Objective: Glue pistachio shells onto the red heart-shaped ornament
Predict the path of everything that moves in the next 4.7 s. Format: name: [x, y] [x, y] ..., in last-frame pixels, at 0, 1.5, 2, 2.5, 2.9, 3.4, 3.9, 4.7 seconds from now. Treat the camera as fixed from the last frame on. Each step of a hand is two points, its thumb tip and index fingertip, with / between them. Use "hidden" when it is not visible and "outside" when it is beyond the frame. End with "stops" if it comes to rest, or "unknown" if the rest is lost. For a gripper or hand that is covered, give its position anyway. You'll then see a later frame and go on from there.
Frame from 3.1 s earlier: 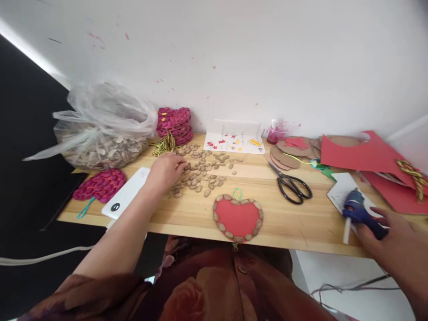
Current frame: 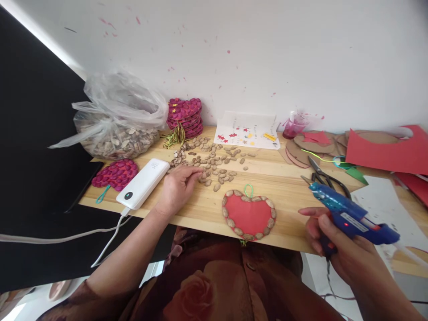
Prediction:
blue hot glue gun: [348, 217] [337, 207] stops
left hand: [200, 173]/[202, 172] [230, 176]/[217, 157] [210, 185]/[197, 165] [187, 158]/[191, 154] [192, 159]/[194, 161] [193, 158]/[197, 159] [189, 162]/[191, 164] [207, 196]/[207, 199]

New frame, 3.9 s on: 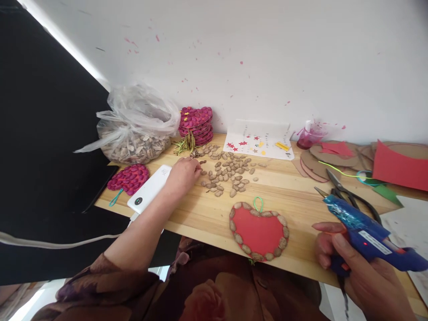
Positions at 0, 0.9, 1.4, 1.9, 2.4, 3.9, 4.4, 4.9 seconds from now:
left hand: [198, 170]/[200, 171] [214, 207]/[214, 210] [207, 193]/[210, 191] [194, 168]/[198, 171] [162, 113]/[167, 112] [211, 158]/[208, 159] [191, 136]/[187, 139] [185, 125]/[185, 134]

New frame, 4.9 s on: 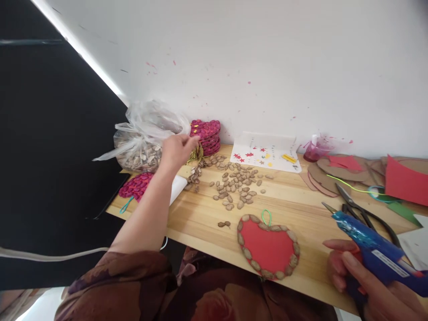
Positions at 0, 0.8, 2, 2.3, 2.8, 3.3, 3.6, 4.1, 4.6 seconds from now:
left hand: [195, 138]/[194, 146] [207, 168]/[214, 170] [229, 174]/[228, 163] [223, 165]/[219, 156] [227, 177]/[228, 167] [220, 164]/[225, 164] [220, 169]/[227, 171] [222, 167]/[226, 169] [224, 166]/[225, 169]

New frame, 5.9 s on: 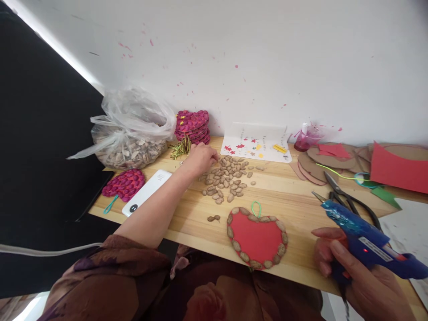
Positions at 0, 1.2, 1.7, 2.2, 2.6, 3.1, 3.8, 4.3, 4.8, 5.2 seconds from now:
left hand: [213, 160]/[216, 161] [215, 161]/[217, 163] [184, 122]/[185, 121] [145, 105]/[153, 103] [210, 154]/[214, 155] [216, 158]/[216, 158] [206, 153]/[213, 152] [206, 158]/[219, 156] [210, 157]/[221, 154] [216, 158]/[224, 161]

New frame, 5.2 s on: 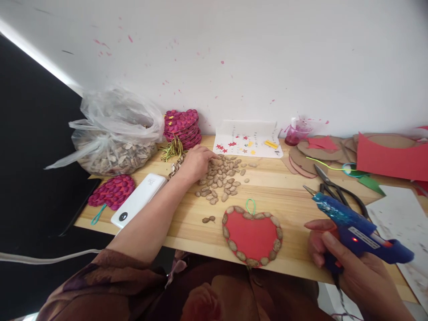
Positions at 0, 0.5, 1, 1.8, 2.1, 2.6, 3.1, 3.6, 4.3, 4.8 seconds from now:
blue hot glue gun: [355, 230] [357, 229] [358, 231] [358, 233] [355, 230] [353, 248] [355, 308] outside [353, 320] [354, 318]
pistachio shell: hidden hidden hidden hidden [218, 155] [259, 223] [264, 250] [267, 267] stops
left hand: [209, 158]/[217, 159] [214, 156]/[219, 158] [216, 158]/[220, 159] [215, 157]/[214, 158] [214, 156]/[214, 157] [264, 226]/[254, 219] [269, 258]/[261, 249] [274, 278]/[263, 265] [271, 277]/[262, 267] [272, 280]/[261, 269]
right hand: [319, 230]/[310, 227] [318, 228]/[311, 226] [320, 230]/[311, 227] [320, 230]/[311, 226] [325, 230]/[321, 232] [349, 254]/[314, 249] outside/[314, 317] outside outside outside

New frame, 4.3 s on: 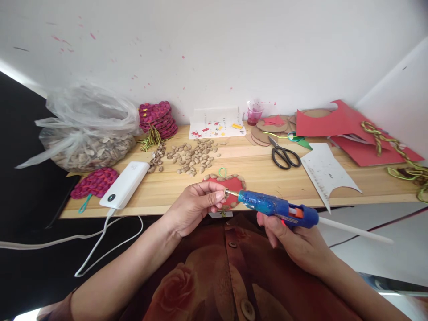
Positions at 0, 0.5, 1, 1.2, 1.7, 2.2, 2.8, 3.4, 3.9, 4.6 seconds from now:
blue hot glue gun: [277, 209] [278, 208] [277, 207] [277, 208] [276, 214] [275, 213] [275, 212] [277, 191] [267, 169] [265, 169]
pistachio shell: [225, 193] [226, 193] [225, 192] [225, 192] [223, 190] [224, 190] [223, 189] [220, 181] [224, 180] [225, 181]
left hand: [226, 194]/[224, 196] [227, 194]/[223, 197] [226, 194]/[223, 195] [226, 193]/[223, 195] [222, 191]/[219, 190] [223, 191]/[221, 191] [222, 191]/[220, 189] [221, 181]/[218, 181] [223, 179]/[227, 185] [223, 180]/[225, 184]
right hand: [266, 218]/[261, 228] [266, 216]/[271, 238] [266, 215]/[268, 234] [266, 215]/[272, 238] [265, 223]/[273, 240] [263, 220]/[270, 236] [262, 218]/[271, 235] [267, 195]/[264, 213] [261, 171]/[258, 181] [257, 175]/[253, 181]

